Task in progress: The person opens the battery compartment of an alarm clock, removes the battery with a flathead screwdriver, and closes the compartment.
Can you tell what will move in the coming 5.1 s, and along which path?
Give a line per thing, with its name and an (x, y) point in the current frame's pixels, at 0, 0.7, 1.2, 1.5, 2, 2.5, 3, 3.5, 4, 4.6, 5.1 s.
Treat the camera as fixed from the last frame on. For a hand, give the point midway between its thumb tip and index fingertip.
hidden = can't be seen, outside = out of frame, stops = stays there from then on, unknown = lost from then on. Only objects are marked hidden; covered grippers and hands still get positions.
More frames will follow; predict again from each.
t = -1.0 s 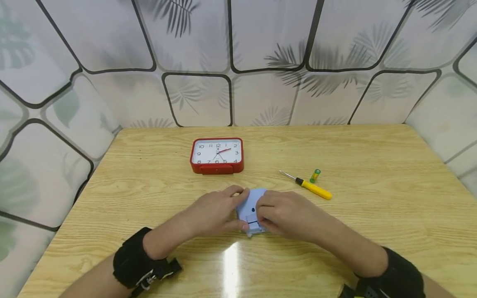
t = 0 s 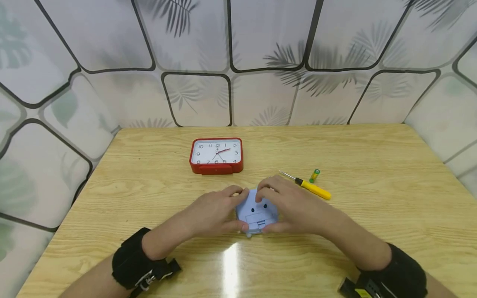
small light blue alarm clock: (256, 212) (257, 212) (257, 214) (256, 200) (253, 189) (233, 174) (197, 152) (188, 152) (172, 155) (163, 164) (161, 159)
light blue battery cover: (256, 219) (257, 218) (257, 219) (257, 207) hidden hidden hidden hidden hidden hidden hidden
left hand: (249, 209) (249, 208) (250, 210) (247, 199) (250, 185) (232, 170) (198, 147) (189, 148) (174, 151) (167, 158) (163, 156)
right hand: (260, 218) (256, 207) (255, 210) (257, 200) (255, 192) (275, 187) (286, 165) (290, 159) (283, 168) (289, 180) (292, 191)

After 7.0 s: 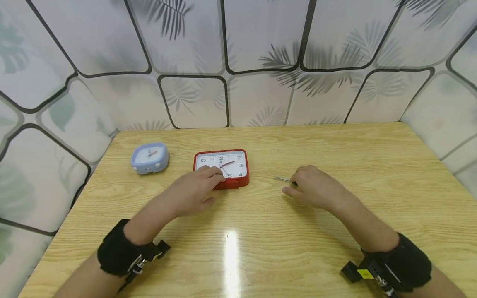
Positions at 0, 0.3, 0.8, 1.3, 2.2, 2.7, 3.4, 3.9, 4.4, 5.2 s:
red rectangular alarm clock: (221, 168) (230, 181) (239, 197) (241, 198) (246, 194) (250, 189) (254, 198) (251, 202) (243, 188) (256, 191)
left hand: (220, 190) (228, 204) (237, 219) (236, 201) (238, 194) (238, 187) (247, 197) (245, 199) (235, 185) (237, 190)
right hand: (289, 192) (289, 192) (289, 192) (279, 184) (266, 191) (269, 183) (264, 195) (254, 201) (259, 194) (268, 188)

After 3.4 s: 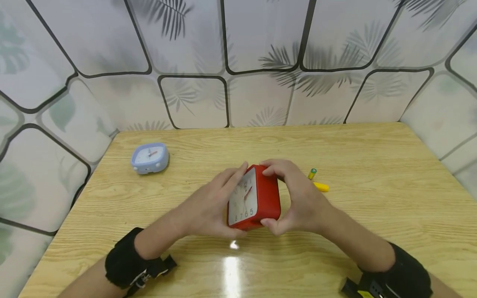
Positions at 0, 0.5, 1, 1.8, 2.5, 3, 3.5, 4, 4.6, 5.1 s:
red rectangular alarm clock: (254, 198) (251, 202) (243, 188) (256, 191) (254, 207) (254, 212) stops
black battery cover: hidden hidden (257, 204) (258, 199) (256, 212) (256, 217) (256, 217) (256, 217) (251, 218) (251, 217)
left hand: (247, 197) (245, 199) (235, 185) (237, 189) (237, 205) (239, 212) stops
right hand: (264, 195) (254, 200) (259, 194) (268, 187) (263, 204) (264, 210) (263, 212) (258, 210) (257, 221) (257, 223)

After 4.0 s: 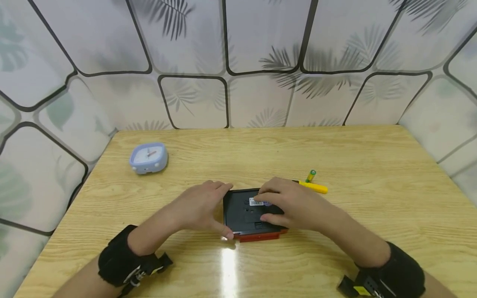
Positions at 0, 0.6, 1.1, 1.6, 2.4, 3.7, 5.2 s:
yellow-handled flathead screwdriver: (305, 185) (305, 185) (305, 185) (305, 185) (305, 185) hidden (293, 183)
black battery cover: (254, 219) (251, 219) (251, 218) (251, 218) (253, 214) (270, 201) (293, 196)
right hand: (258, 211) (256, 222) (256, 224) (256, 224) (256, 216) (269, 197) (297, 191)

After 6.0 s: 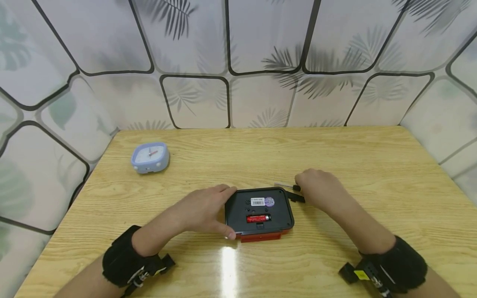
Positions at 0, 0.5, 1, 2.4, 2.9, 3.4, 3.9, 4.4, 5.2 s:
yellow-handled flathead screwdriver: (296, 188) (296, 181) (285, 172) (276, 190) (281, 193) (292, 196) (293, 203) (294, 204) (289, 199)
right hand: (305, 191) (297, 184) (281, 176) (269, 188) (275, 194) (291, 201) (295, 205) (293, 210) (286, 201)

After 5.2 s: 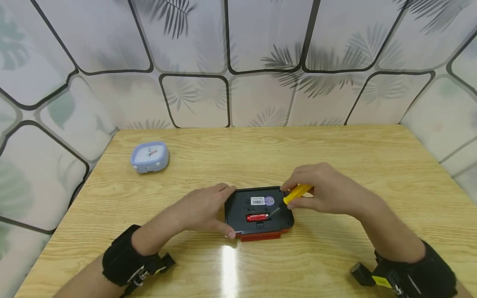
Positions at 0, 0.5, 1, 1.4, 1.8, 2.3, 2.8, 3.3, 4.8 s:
yellow-handled flathead screwdriver: (289, 199) (285, 192) (283, 194) (288, 197) (294, 201) (293, 204) (292, 203) (292, 206) (284, 211)
right hand: (286, 201) (279, 188) (271, 192) (283, 199) (293, 206) (293, 209) (288, 208) (286, 211) (289, 214)

